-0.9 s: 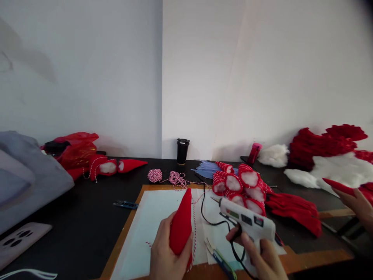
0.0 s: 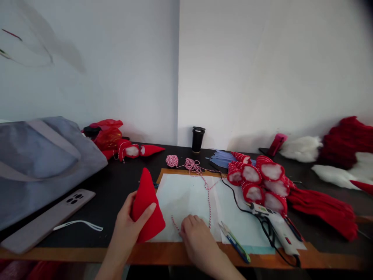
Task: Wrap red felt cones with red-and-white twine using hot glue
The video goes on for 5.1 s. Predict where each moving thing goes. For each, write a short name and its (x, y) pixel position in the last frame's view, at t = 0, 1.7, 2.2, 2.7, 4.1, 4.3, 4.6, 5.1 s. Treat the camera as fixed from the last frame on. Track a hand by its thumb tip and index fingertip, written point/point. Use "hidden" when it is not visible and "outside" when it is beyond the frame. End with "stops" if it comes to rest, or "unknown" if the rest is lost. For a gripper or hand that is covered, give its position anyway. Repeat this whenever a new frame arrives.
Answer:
red felt cone: (147, 208) hidden hidden (183, 224) hidden (189, 221) stops
red-and-white twine: (195, 222) (206, 190) (200, 190) (201, 188) (207, 191) (206, 195) (207, 197) (208, 190)
right hand: (186, 232)/(182, 233) (209, 186)/(194, 180) (201, 188)/(197, 189) (204, 194)/(200, 201) (210, 196)/(212, 205) (209, 203)/(210, 211) (210, 205)/(210, 215) (210, 197)/(208, 204)

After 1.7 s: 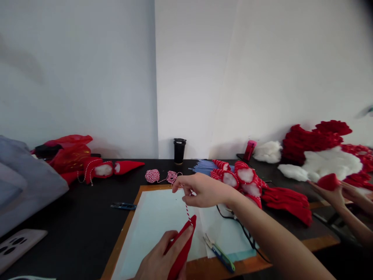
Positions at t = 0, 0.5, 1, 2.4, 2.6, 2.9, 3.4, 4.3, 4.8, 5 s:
red felt cone: hidden hidden (163, 246) hidden (169, 242) (170, 241) (171, 242) (171, 237) (172, 221) (182, 217)
red-and-white twine: (186, 204) (180, 205) (180, 202) (186, 205) (185, 209) (186, 211) (187, 204) (181, 216) (174, 221) (185, 224)
right hand: (189, 199)/(174, 195) (181, 202)/(177, 204) (184, 208)/(181, 216) (189, 209)/(192, 218) (189, 217)/(191, 226) (190, 219)/(190, 230) (189, 210)/(188, 218) (191, 235)/(176, 233) (182, 255)/(179, 210) (181, 240)/(183, 205)

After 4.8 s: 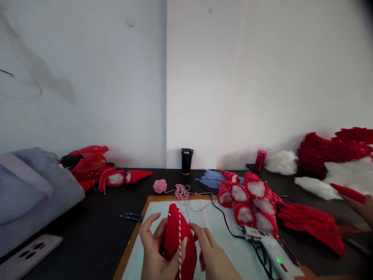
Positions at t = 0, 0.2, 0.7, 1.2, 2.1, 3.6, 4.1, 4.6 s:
red felt cone: (178, 237) (189, 233) (214, 215) (219, 223) (216, 244) (198, 217) (193, 224) (196, 223)
red-and-white twine: (180, 237) (191, 242) (197, 226) (198, 230) (196, 223) hidden hidden (207, 251)
left hand: (187, 235)/(161, 216) (195, 237)/(176, 217) (198, 229)/(200, 236) (197, 233)/(198, 235) (197, 226)/(198, 226) unknown
right hand: (188, 276)/(186, 224) (187, 259)/(190, 220) (213, 221)/(218, 202) (215, 229)/(222, 205) (232, 269)/(216, 230) (203, 215)/(211, 203) (210, 216)/(210, 210) (209, 224)/(212, 214)

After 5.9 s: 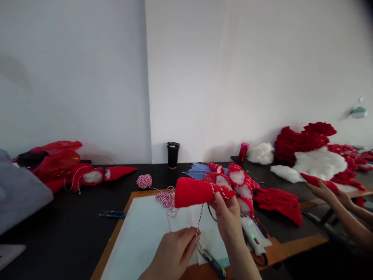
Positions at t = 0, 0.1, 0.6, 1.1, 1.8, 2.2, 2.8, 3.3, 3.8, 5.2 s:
red felt cone: (199, 192) (201, 191) (196, 219) (203, 205) (199, 221) (209, 222) (215, 193) (204, 210) (203, 220) (207, 222)
red-and-white twine: (198, 226) (201, 233) (184, 206) (168, 214) (181, 210) (178, 223) (184, 226) (172, 218) (168, 234) (174, 233)
left hand: (196, 236)/(202, 240) (196, 244)/(203, 248) (183, 205)/(184, 213) (192, 227)/(197, 234) (185, 209)/(182, 218) (185, 209)/(182, 222) (184, 228)/(187, 236) (180, 206)/(181, 211) (184, 217)/(182, 219) (185, 225)/(181, 227)
right hand: (218, 193)/(218, 186) (214, 193)/(216, 187) (212, 212)/(210, 204) (226, 196)/(223, 190) (217, 214)/(214, 206) (231, 204)/(226, 198) (228, 195)/(230, 190) (221, 204)/(220, 197) (225, 209)/(221, 199) (221, 194)/(216, 188)

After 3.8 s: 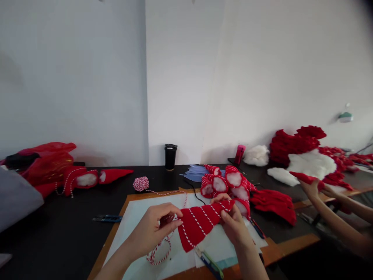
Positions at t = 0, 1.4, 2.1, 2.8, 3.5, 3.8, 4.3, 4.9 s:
red felt cone: (201, 222) (206, 223) (207, 225) (190, 189) (177, 223) (172, 239) (172, 238) (172, 234)
red-and-white twine: (166, 237) (172, 236) (176, 231) (178, 231) (162, 251) (158, 260) (163, 260) (162, 264)
left hand: (182, 220)/(180, 221) (183, 227)/(180, 230) (183, 222)/(183, 227) (176, 229)/(180, 221) (163, 243)/(167, 236) (160, 261)/(169, 252) (161, 257)/(170, 252) (161, 255)/(170, 252)
right hand: (223, 210)/(219, 201) (219, 195)/(213, 189) (220, 194)/(212, 189) (206, 180)/(207, 183) (182, 185)/(183, 190) (174, 198)/(172, 206) (180, 219)/(179, 219) (178, 217)/(174, 216)

